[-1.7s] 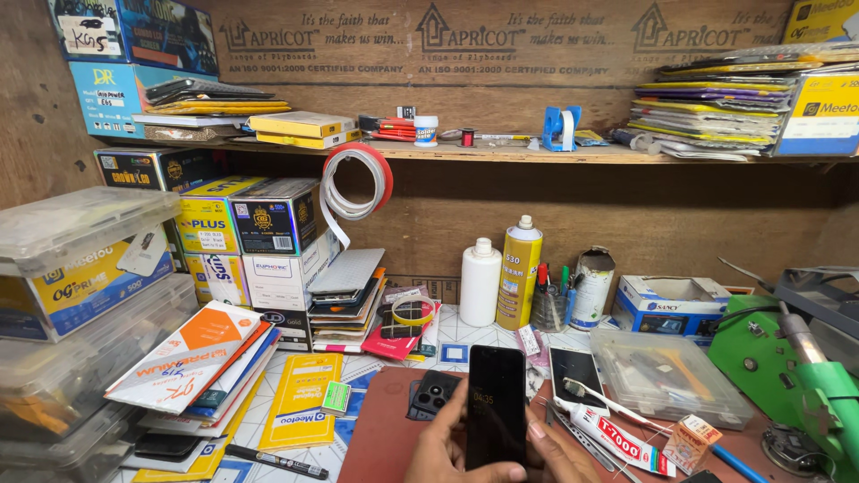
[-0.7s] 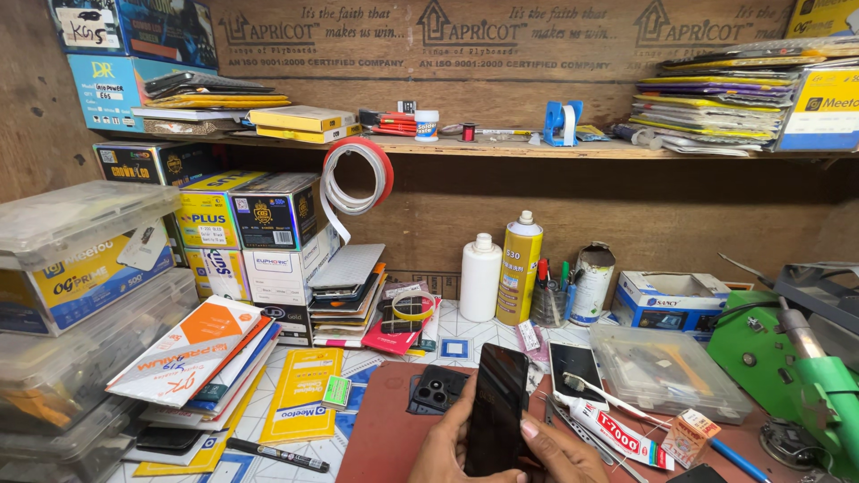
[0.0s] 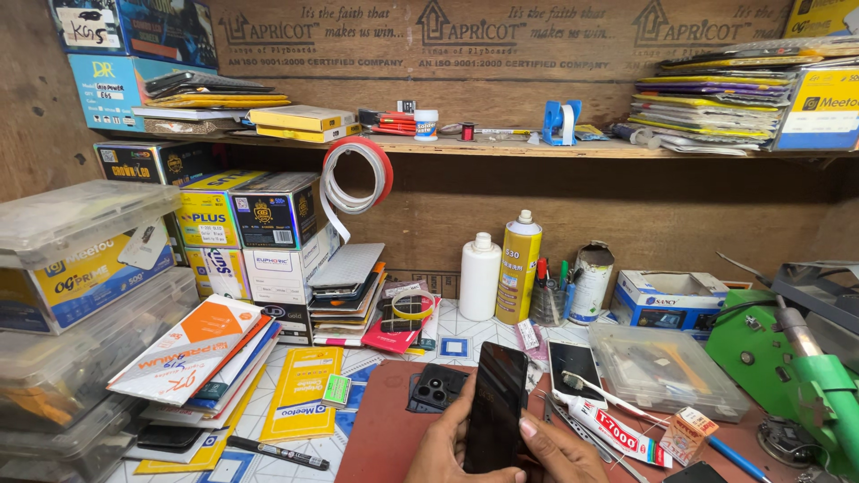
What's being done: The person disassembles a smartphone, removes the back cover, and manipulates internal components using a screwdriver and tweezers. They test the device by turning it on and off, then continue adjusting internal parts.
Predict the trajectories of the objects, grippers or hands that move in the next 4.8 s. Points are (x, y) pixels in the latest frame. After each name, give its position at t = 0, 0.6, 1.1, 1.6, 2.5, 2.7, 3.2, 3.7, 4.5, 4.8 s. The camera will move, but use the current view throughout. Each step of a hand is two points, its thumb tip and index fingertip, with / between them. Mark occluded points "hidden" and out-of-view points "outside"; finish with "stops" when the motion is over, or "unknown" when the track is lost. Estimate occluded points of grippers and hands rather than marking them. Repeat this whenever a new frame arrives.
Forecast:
black smartphone with exposed battery: (497, 409) (497, 410) (500, 411) (511, 419) (509, 420) (505, 422) (508, 421) (509, 422) (498, 413) (488, 408)
left hand: (516, 471)/(481, 375) (518, 472)/(482, 375) (478, 452)/(474, 380) (468, 450)/(479, 385) (468, 435)/(476, 389) (466, 417)/(478, 399) (471, 418)/(480, 403) (472, 418)/(482, 424) (461, 409)/(476, 411) (454, 406)/(471, 406)
right hand: (532, 427)/(513, 415) (533, 429)/(512, 414) (523, 438)/(512, 405) (517, 429)/(514, 405) (531, 432)/(521, 405) (529, 432)/(515, 411) (520, 436)/(514, 408) (518, 439)/(516, 407) (520, 435)/(519, 403) (508, 443)/(510, 417)

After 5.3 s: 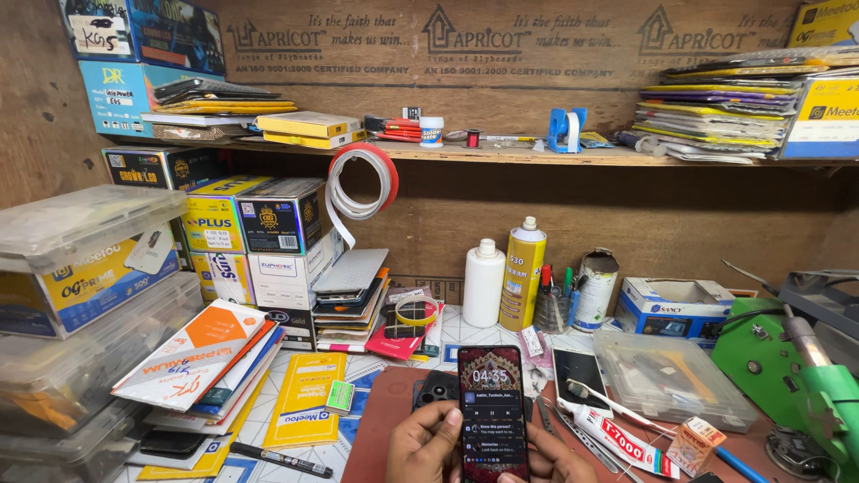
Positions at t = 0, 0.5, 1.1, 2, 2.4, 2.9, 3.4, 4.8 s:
black smartphone with exposed battery: (493, 415) (495, 414) (517, 402) (512, 402) (512, 403) (500, 401) (454, 408) (452, 412)
left hand: (456, 412)/(471, 413) (459, 412)/(474, 412) (493, 443)/(490, 411) (512, 434)/(477, 382) (509, 433)/(478, 385) (509, 443)/(480, 392) (450, 420)/(489, 423) (432, 390)/(477, 417)
right hand: (505, 467)/(513, 418) (508, 471)/(513, 416) (519, 456)/(532, 407) (516, 458)/(528, 404) (515, 462)/(524, 405) (508, 463)/(512, 406) (519, 477)/(518, 425) outside/(491, 475)

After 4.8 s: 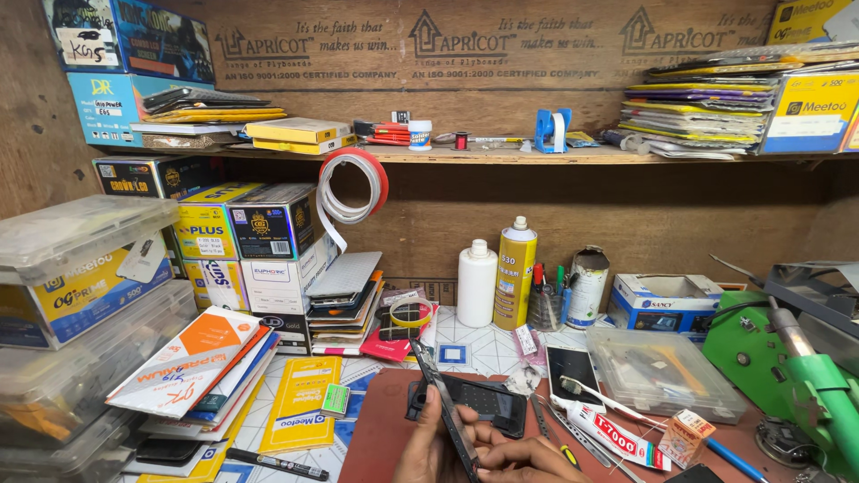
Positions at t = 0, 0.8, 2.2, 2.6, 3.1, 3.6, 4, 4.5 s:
black smartphone with exposed battery: (446, 411) (448, 409) (464, 413) (466, 414) (463, 414) stops
left hand: (426, 389)/(470, 415) (423, 394)/(482, 418) (446, 398)/(490, 421) (442, 396)/(491, 423) (437, 393)/(490, 420) (436, 394)/(490, 420) stops
right hand: (487, 480)/(486, 471) outside/(483, 471) (494, 481)/(494, 478) (495, 475)/(502, 476) (494, 472)/(493, 458) (487, 478)/(487, 468) (489, 471)/(491, 469) (492, 468)/(494, 453)

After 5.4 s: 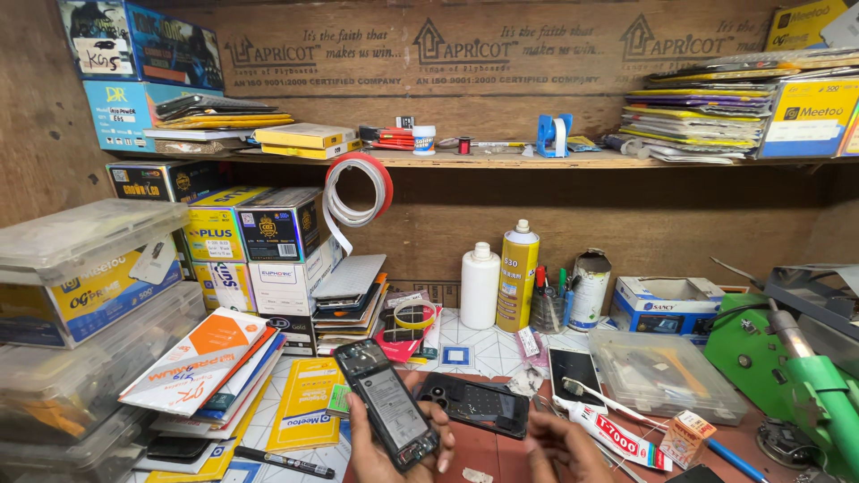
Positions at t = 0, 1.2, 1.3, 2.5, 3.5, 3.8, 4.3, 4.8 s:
black smartphone with exposed battery: (387, 402) (444, 404) (444, 404) (444, 405) (472, 393) (472, 394) (457, 402) (432, 425)
left hand: (347, 398)/(418, 371) (419, 390)/(461, 393) (420, 390)/(462, 394) (416, 388)/(464, 391) (471, 427)/(468, 393) (470, 431)/(466, 391) (454, 426)/(461, 394) (431, 407)/(450, 390)
right hand: (534, 443)/(539, 420) (478, 461)/(491, 442) (479, 461)/(491, 444) (485, 460)/(494, 448) (525, 438)/(531, 438) (525, 439)/(530, 440) (511, 450)/(514, 439) (489, 473)/(489, 441)

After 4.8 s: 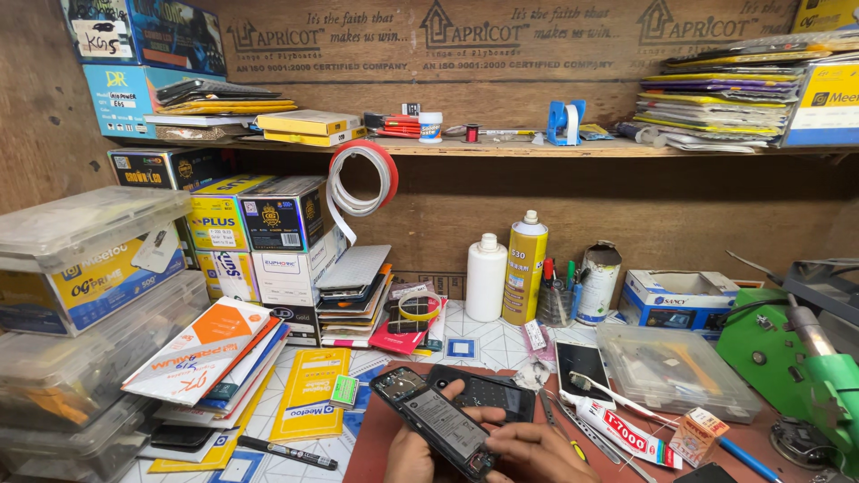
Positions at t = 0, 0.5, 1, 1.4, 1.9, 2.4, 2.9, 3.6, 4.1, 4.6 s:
left hand: (435, 403)/(455, 386) (437, 404)/(457, 384) (438, 404)/(458, 384) (441, 403)/(457, 386) (444, 404)/(460, 386) (447, 412)/(463, 391) (426, 412)/(447, 379) (390, 383)/(463, 376) stops
right hand: (494, 471)/(494, 439) (488, 478)/(490, 462) (494, 476)/(494, 453) (490, 481)/(494, 472) (496, 482)/(494, 464) (501, 473)/(498, 450) (491, 480)/(482, 464) (513, 416)/(516, 375) (504, 431)/(509, 373) (499, 431)/(504, 370)

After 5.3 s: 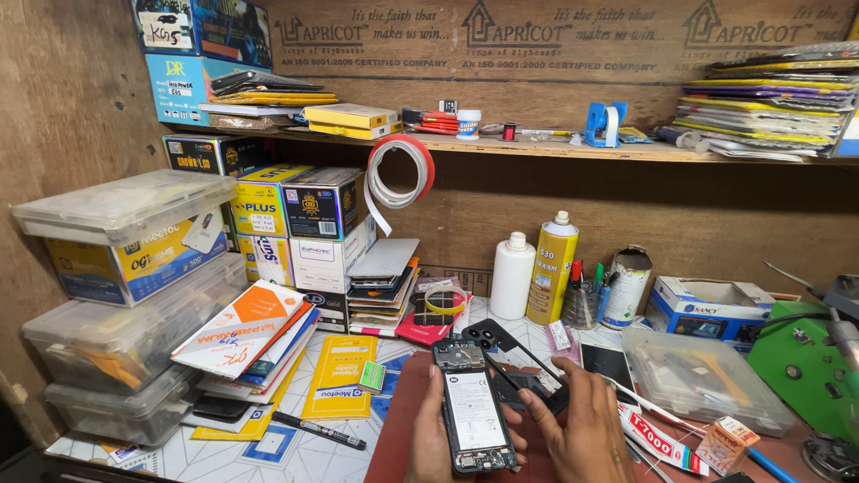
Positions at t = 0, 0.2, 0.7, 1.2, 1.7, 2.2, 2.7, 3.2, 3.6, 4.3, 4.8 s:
black smartphone with exposed battery: (472, 405) (473, 404) (472, 405) (474, 405) (473, 400) (478, 396) (478, 393) (469, 389) (483, 389) stops
black phone rear frame with camera lenses: (517, 366) (519, 372) (524, 379) (529, 374) (478, 392) (475, 395) (476, 391) (466, 388) (480, 387) stops
left hand: (428, 372)/(492, 373) (428, 372)/(489, 372) (428, 372)/(491, 371) (429, 373)/(491, 369) (412, 375)/(477, 366) (415, 371)/(477, 360) (430, 372)/(484, 366) (490, 433)/(482, 379) (509, 438)/(511, 381) (530, 442)/(522, 384) (524, 446)/(521, 390)
right hand: (526, 399)/(560, 359) (525, 399)/(561, 361) (524, 403)/(564, 366) (530, 395)/(575, 365) (498, 423)/(542, 374) (484, 442)/(530, 385) (485, 439)/(530, 384) (515, 420)/(532, 374) (536, 407)/(527, 418) (542, 409)/(531, 417) (551, 409)/(534, 419)

